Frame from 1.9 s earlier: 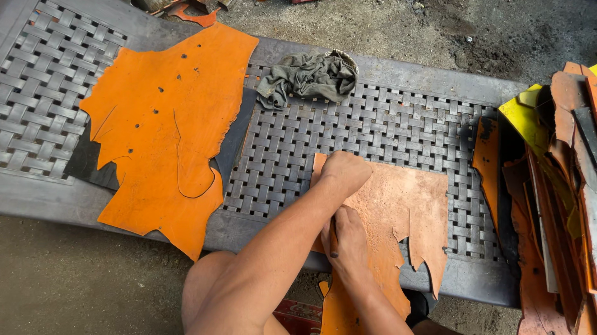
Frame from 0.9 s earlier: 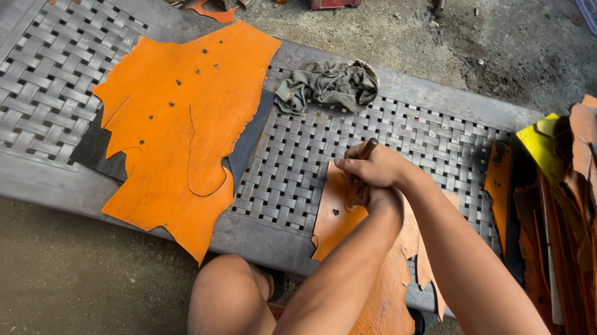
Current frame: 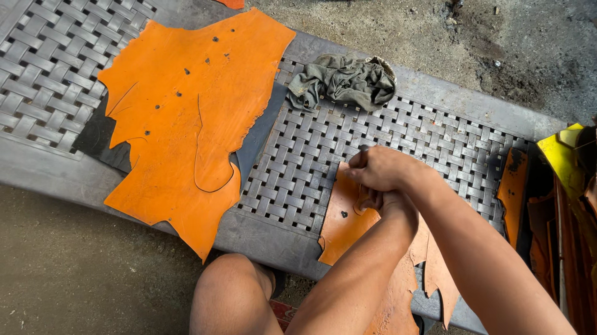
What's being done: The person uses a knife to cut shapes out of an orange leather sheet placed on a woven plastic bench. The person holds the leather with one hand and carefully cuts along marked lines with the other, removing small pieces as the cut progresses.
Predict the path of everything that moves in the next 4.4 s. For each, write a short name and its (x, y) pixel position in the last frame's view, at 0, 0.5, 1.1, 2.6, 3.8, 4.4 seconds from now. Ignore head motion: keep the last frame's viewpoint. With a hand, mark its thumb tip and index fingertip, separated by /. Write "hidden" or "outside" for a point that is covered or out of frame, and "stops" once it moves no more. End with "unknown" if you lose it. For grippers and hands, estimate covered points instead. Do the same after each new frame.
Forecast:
wooden-handled scribing awl: (363, 154) (382, 137) hidden (409, 241) (409, 229) (408, 229)
small orange template piece: (365, 197) (363, 191) (358, 192) (388, 206) (396, 190) (395, 193)
left hand: (371, 203)/(370, 197) (370, 202)/(368, 194) (371, 199)/(370, 195) (384, 222)/(387, 200) (393, 211)/(394, 190) (384, 199)/(395, 188)
right hand: (346, 174)/(352, 173) (359, 139)/(366, 155) (410, 130)/(421, 144) (388, 235)/(404, 216) (396, 221)/(400, 206) (396, 219)/(401, 207)

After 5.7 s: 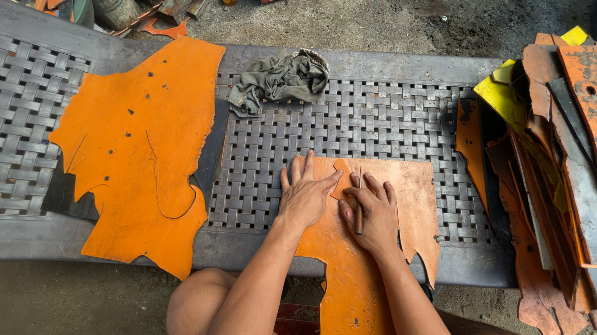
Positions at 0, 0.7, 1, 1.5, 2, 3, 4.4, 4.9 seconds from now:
wooden-handled scribing awl: (359, 210) (358, 210) (362, 207) (390, 157) (387, 159) (422, 222) (449, 225) (336, 143)
left hand: (328, 186)/(341, 175) (328, 193)/(340, 175) (337, 191)/(341, 170) (332, 188)/(340, 171) (334, 189)/(334, 184) (339, 179)/(335, 185) (355, 184)/(357, 186) (357, 187)/(353, 198)
right hand: (343, 204)/(347, 192) (343, 203)/(348, 191) (350, 203)/(353, 190) (367, 146)/(360, 157) (365, 147)/(357, 158) (400, 200)/(382, 206) (428, 193)/(431, 202) (314, 159)/(328, 166)

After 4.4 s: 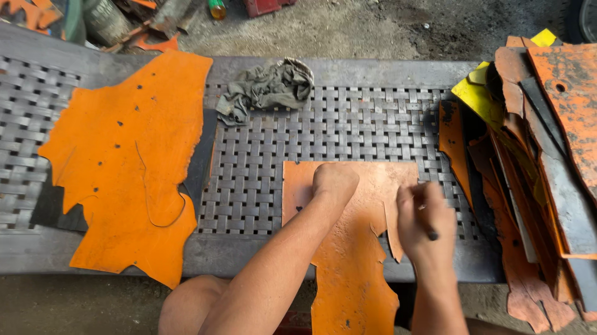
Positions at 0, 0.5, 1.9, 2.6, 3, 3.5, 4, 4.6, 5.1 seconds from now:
wooden-handled scribing awl: (424, 218) (316, 143) (306, 131) (336, 120) (413, 209) (407, 223) (409, 223) (364, 221) (363, 216)
small orange template piece: hidden (318, 185) (319, 183) (317, 184) (308, 200) (294, 209) (319, 216) (343, 184) (349, 180)
left hand: (338, 183)/(341, 185) (340, 186)/(337, 196) (336, 188)/(329, 184) (329, 184)/(321, 167) (314, 226)/(307, 218) (305, 232)/(285, 219) (305, 216)/(320, 203) (347, 205)/(341, 183) (343, 194)/(346, 176)
right hand: (404, 188)/(408, 197) (295, 159)/(309, 166) (290, 146)/(306, 150) (317, 134)/(323, 142) (393, 193)/(394, 190) (391, 203)/(394, 201) (394, 203)/(397, 201) (352, 217)/(354, 197) (351, 207)/(356, 189)

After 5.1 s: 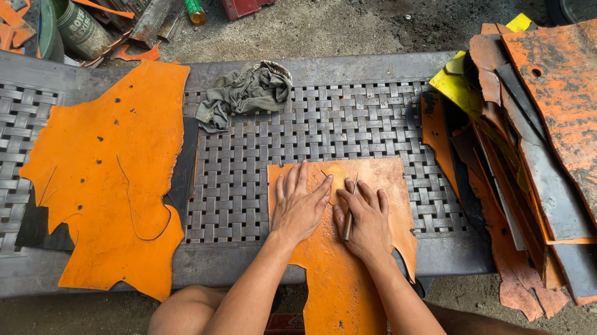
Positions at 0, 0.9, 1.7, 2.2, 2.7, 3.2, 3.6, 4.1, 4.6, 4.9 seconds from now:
wooden-handled scribing awl: (349, 216) (348, 215) (348, 215) (348, 216) (348, 216) (347, 216) (347, 217) (361, 174) (373, 136) (372, 143)
right hand: (336, 208)/(341, 190) (335, 207)/(338, 192) (335, 207)/(337, 192) (333, 207)/(335, 194) (334, 207)/(335, 195) (334, 207)/(335, 194) (335, 208)/(336, 193) (361, 178)/(356, 185) (351, 130)/(347, 149) (349, 138)/(345, 154)

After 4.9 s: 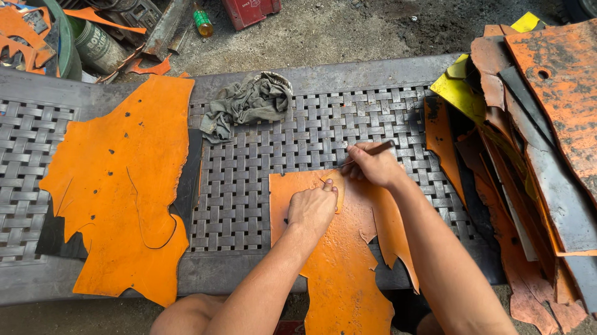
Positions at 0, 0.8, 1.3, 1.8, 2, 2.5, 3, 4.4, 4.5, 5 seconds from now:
wooden-handled scribing awl: (372, 152) (376, 260) (339, 253) (391, 239) (433, 202) (312, 170) (311, 169) (335, 143) (332, 144) (413, 191)
small orange template piece: (336, 190) (341, 179) (334, 179) (328, 178) (326, 178) (330, 204) (330, 201) (329, 196) (330, 196) (329, 185)
left hand: (324, 199)/(330, 181) (331, 194)/(331, 199) (339, 189)/(339, 192) (343, 193)/(344, 193) (347, 199)/(348, 195) (346, 204)/(341, 194) (346, 207)/(342, 195) (342, 207)/(336, 187) (344, 205)/(335, 187) (352, 211)/(353, 206)
right hand: (349, 147)/(346, 164) (354, 233)/(352, 233) (326, 235)/(328, 224) (375, 216)/(373, 215) (406, 169)/(399, 177) (298, 189)/(309, 190) (299, 184)/(312, 185) (314, 148)/(324, 163) (311, 151)/(323, 164) (389, 180)/(396, 178)

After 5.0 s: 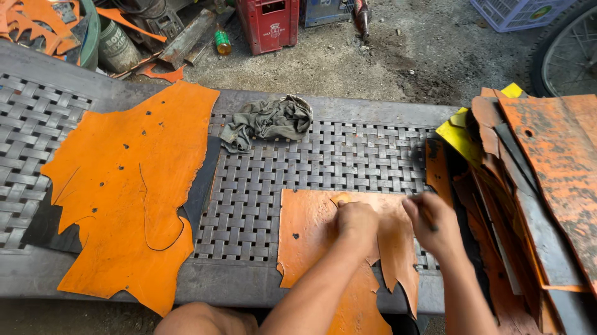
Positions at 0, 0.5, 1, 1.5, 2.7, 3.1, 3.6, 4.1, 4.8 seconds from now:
wooden-handled scribing awl: (426, 214) (417, 270) (417, 268) (388, 262) (382, 243) stops
small orange template piece: (340, 201) (338, 251) (349, 259) (361, 227) (365, 206) stops
left hand: (361, 228)/(362, 224) (337, 271)/(324, 243) (326, 243)/(339, 239) (357, 239)/(356, 217) (360, 222)/(363, 198) (360, 222)/(362, 197) unknown
right hand: (405, 202)/(411, 200) (408, 254)/(416, 247) (407, 253)/(413, 246) (376, 250)/(380, 240) (369, 230)/(374, 217) stops

